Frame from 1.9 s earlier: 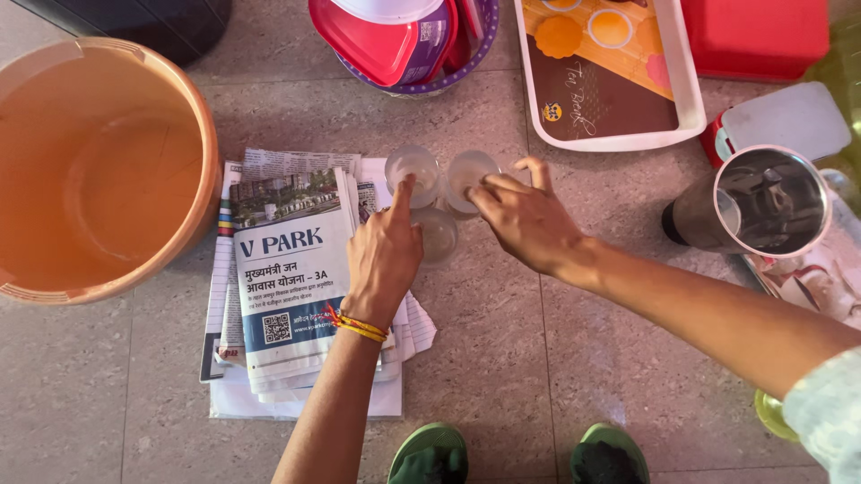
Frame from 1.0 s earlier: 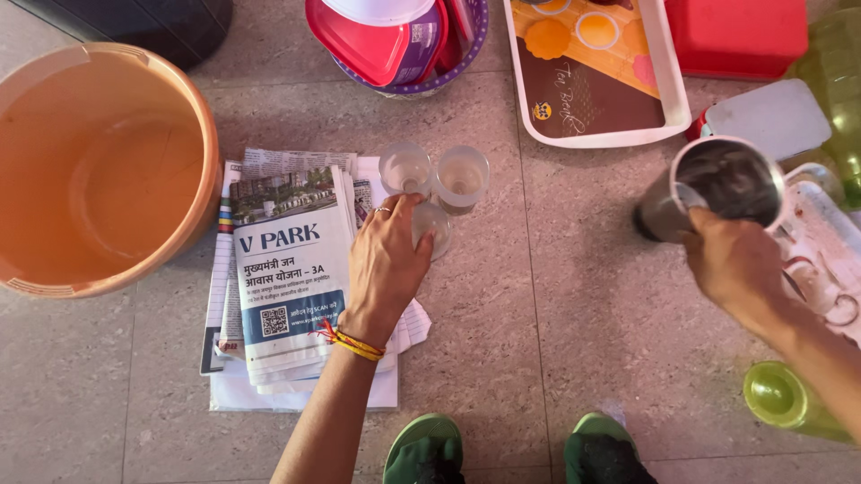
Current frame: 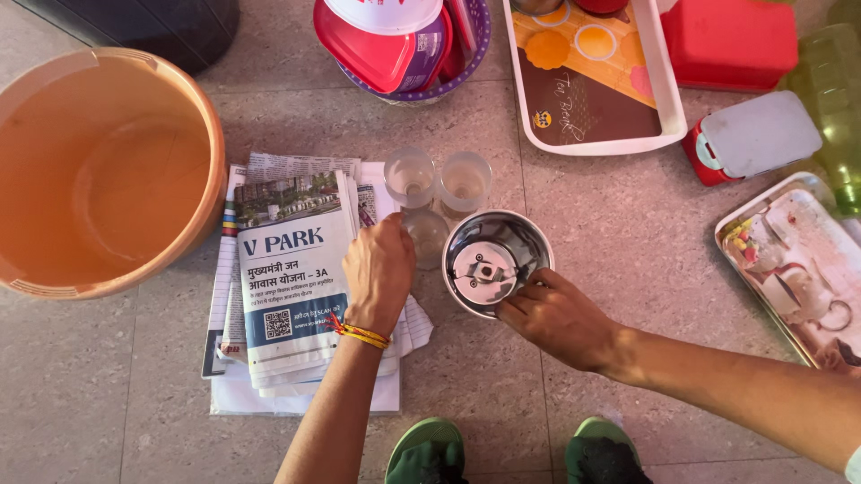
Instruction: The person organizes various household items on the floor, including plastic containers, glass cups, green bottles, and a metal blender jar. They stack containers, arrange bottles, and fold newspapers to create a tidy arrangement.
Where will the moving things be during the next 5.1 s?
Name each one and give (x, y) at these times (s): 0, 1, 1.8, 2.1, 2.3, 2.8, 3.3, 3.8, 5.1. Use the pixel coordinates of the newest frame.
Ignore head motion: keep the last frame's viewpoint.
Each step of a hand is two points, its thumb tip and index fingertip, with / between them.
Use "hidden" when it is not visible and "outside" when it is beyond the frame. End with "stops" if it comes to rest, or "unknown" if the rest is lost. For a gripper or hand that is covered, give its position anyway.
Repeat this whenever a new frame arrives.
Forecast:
steel blender jar: (496, 263) (531, 265) stops
green plastic bottle: (776, 394) (776, 394) (776, 394) outside outside outside outside outside (445, 50)
left hand: (402, 232)/(401, 219) (534, 145)/(494, 124) (748, 243)/(725, 218) (761, 307)/(745, 278) (714, 345)/(704, 301) (704, 364)/(711, 285) (687, 257)/(706, 153) (814, 137)/outside (475, 53)/outside
right hand: (519, 308)/(498, 306) (612, 285)/(605, 258) (813, 432)/(785, 335) (834, 465)/(774, 390) (776, 406)/(743, 336) (735, 350)/(713, 280) outside outside (756, 138)/(763, 80)

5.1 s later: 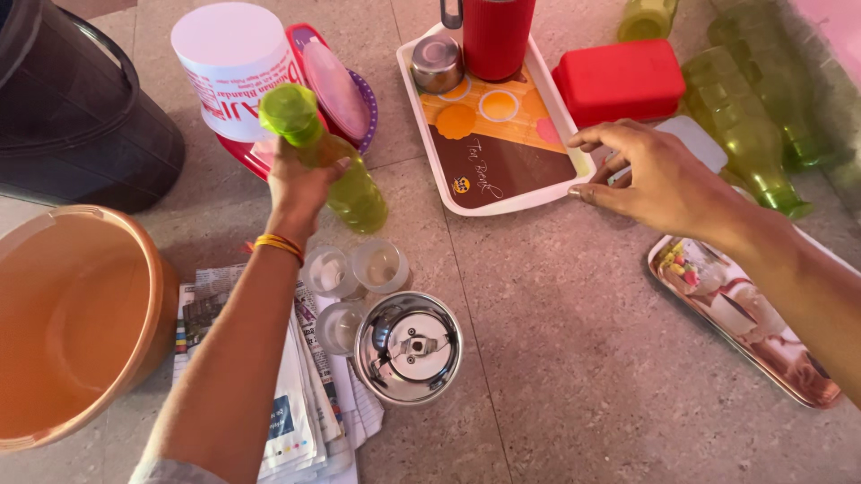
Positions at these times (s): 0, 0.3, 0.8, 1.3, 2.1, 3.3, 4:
green plastic bottle: (330, 164) (309, 158) (302, 161) stops
green plastic bottle: (743, 128) (743, 128) (743, 128) (741, 126) outside (443, 25) (392, 97)
left hand: (348, 164)/(309, 125) (326, 154)/(284, 115) (319, 161)/(274, 133) (301, 164)/(233, 122) (491, 158)/(479, 122) (501, 55)/outside (400, 67)/outside
right hand: (577, 195)/(571, 144) (580, 193)/(581, 143) (736, 181)/(761, 149) (744, 218)/(801, 192) outside outside (410, 65)/outside

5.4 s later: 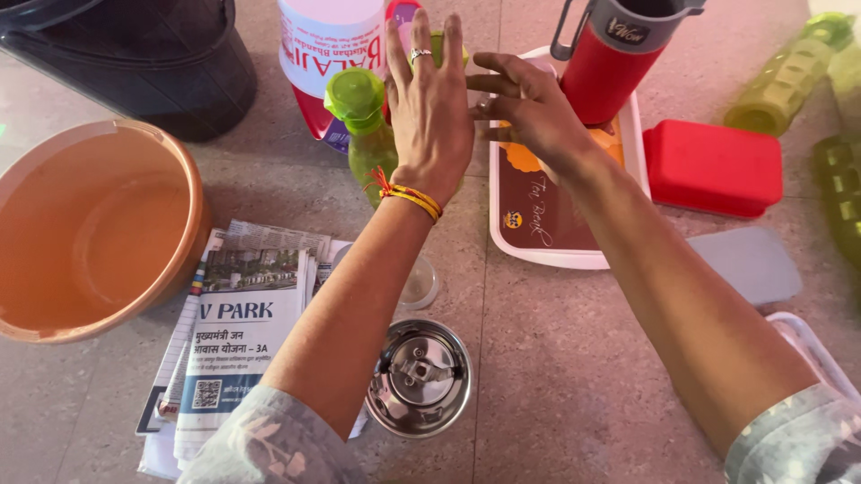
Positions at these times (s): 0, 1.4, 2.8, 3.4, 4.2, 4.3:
green plastic bottle: (842, 195) (845, 213) (834, 146) (691, 190) (466, 183) (454, 186)
left hand: (449, 88)/(446, 16) (676, 173)/(700, 97) (701, 216)/(753, 170) (735, 230)/(761, 167) (483, 195)/(467, 146) (471, 194)/(453, 148)
right hand: (487, 101)/(477, 56) outside outside (791, 203)/(811, 177) (497, 172)/(510, 116) (477, 172)/(484, 121)

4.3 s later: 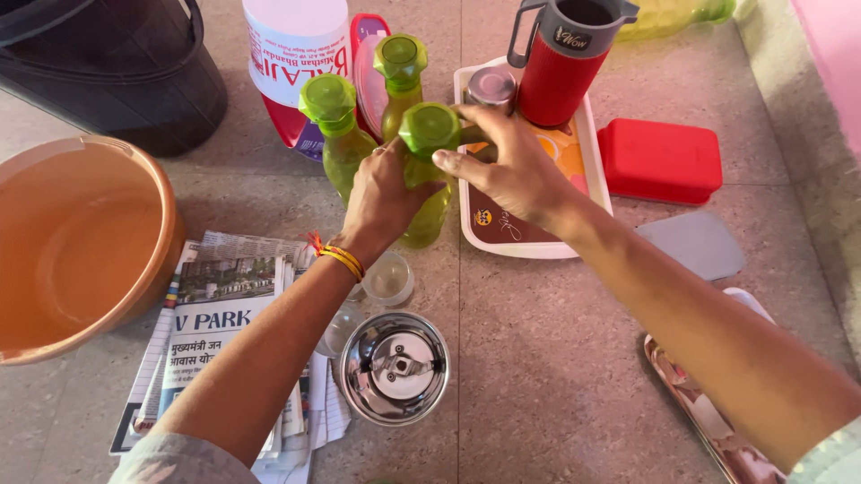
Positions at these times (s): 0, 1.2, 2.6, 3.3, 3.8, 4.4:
green plastic bottle: (425, 181) (396, 178) stops
green plastic bottle: (669, 16) (669, 16) (669, 16) (669, 16) (669, 16) (687, 32)
left hand: (440, 187)/(421, 144) (432, 158)/(388, 88) (572, 229)/(566, 179) (598, 216)/(547, 163) (601, 218)/(547, 169) (602, 218)/(550, 170)
right hand: (439, 160)/(446, 116) (488, 177)/(494, 146) (614, 206)/(607, 199) (665, 130)/(659, 125) (648, 44)/outside (635, 68)/(630, 19)

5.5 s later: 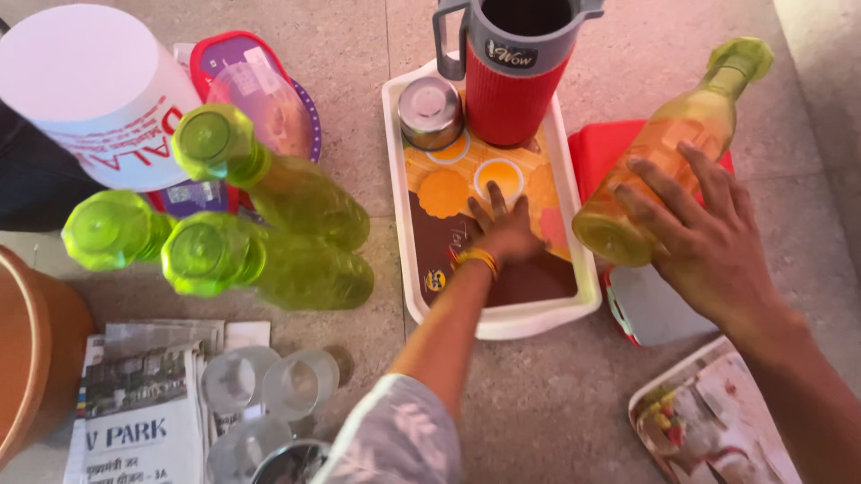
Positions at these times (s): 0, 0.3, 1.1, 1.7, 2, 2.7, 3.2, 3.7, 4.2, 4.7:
green plastic bottle: (669, 159) (697, 211) (487, 345) (8, 420) outside (115, 247) (175, 243) stops
left hand: (553, 243)/(518, 201) (656, 196)/(653, 229) outside/(423, 352) outside outside (133, 320)/(29, 289) (190, 305)/(104, 265) (207, 309)/(115, 276) (206, 342)/(96, 328) (208, 404)/(147, 391)
right hand: (648, 236)/(620, 188) (665, 308)/(612, 268) outside unknown

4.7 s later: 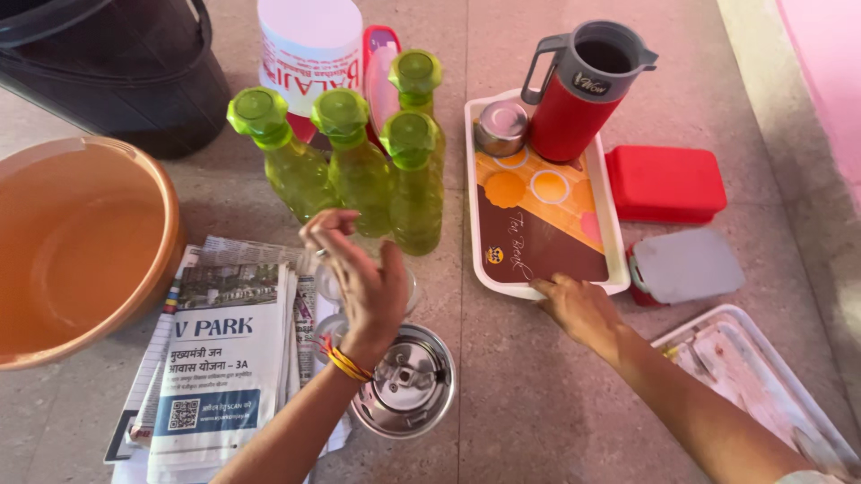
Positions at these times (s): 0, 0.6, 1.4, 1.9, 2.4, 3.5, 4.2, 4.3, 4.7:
pink teacup-print tray: (747, 397) (747, 397) (755, 388) (701, 381) (690, 385) (651, 367) (615, 365) (600, 370) (557, 411)
pink teacup-print tray: (778, 360) (788, 360) (801, 360) (751, 356) (733, 364) (744, 416) (650, 363) (635, 366) (567, 414)
left hand: (385, 241)/(354, 216) (554, 292)/(570, 286) (663, 379)/(658, 370) (629, 388)/(609, 369) (644, 397)/(619, 372) (598, 361)/(605, 362) (563, 365)/(568, 371) (553, 372)/(552, 371) (518, 386)/(493, 354)
right hand: (542, 306)/(534, 284) (697, 329)/(689, 295) (683, 403)/(677, 381) (714, 369)/(723, 343) (745, 374)/(744, 364) (799, 406)/(792, 396) (698, 382)/(696, 373) (679, 394)/(676, 370) (616, 454)/(605, 415)

